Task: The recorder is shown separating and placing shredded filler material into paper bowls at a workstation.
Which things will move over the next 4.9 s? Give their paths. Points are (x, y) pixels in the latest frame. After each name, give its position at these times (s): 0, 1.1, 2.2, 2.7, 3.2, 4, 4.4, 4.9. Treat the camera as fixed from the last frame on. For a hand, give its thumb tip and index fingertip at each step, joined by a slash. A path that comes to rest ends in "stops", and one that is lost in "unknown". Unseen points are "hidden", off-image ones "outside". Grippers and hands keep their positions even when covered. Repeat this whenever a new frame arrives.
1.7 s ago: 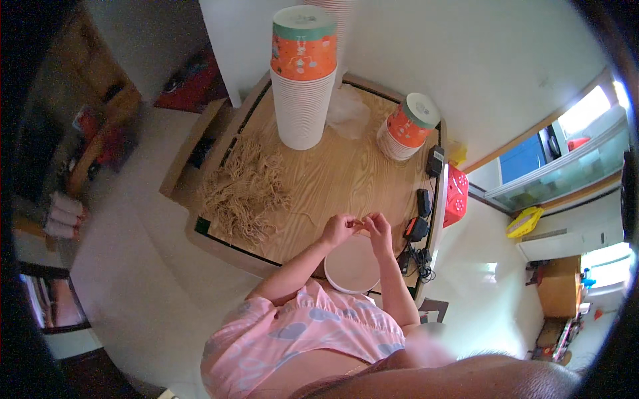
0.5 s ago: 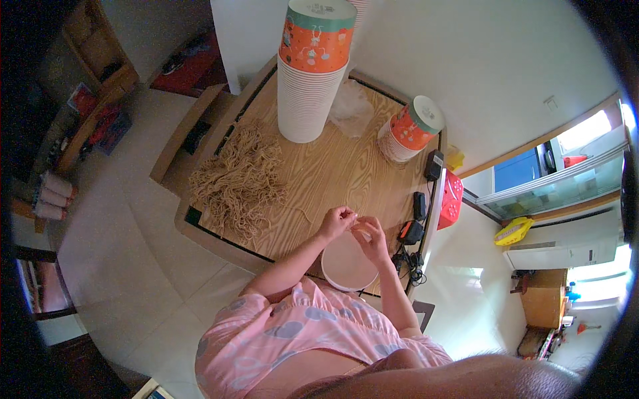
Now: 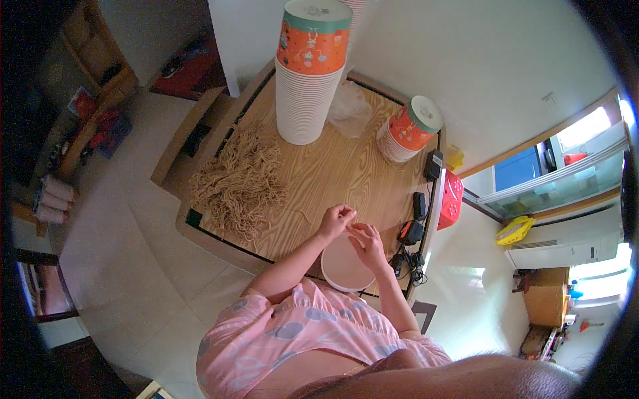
right hand: (353, 239)/(350, 228) (352, 236)/(354, 230) (360, 225)/(362, 222) stops

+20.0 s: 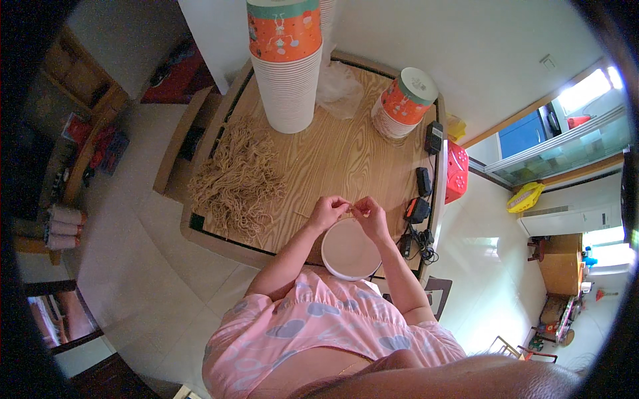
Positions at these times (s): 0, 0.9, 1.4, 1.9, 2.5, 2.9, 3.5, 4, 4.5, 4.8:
right hand: (356, 208)/(357, 207) (356, 208)/(356, 208) (352, 210)/(354, 208) (356, 209)/(357, 208) (355, 208)/(355, 206) (357, 207)/(355, 203) (357, 206)/(358, 206) (358, 206)/(358, 207) (361, 204)/(360, 203) (360, 196)/(356, 198)

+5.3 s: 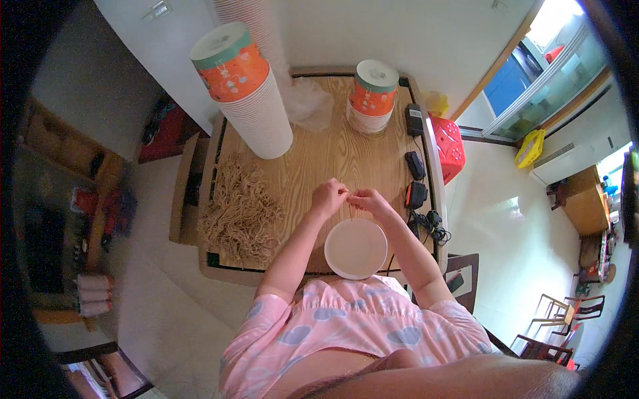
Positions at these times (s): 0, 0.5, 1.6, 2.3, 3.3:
short piece of brown twine: (350, 202) (349, 204) (351, 211) (352, 224) (347, 221)
left hand: (346, 194)/(345, 192) (345, 197)/(343, 198) (345, 208)/(344, 209) (339, 216)/(337, 214) (345, 217)/(342, 215)
right hand: (349, 198)/(349, 202) (351, 204)/(352, 205) (356, 210)/(356, 214) (358, 227)/(361, 224) (351, 216)/(350, 221)

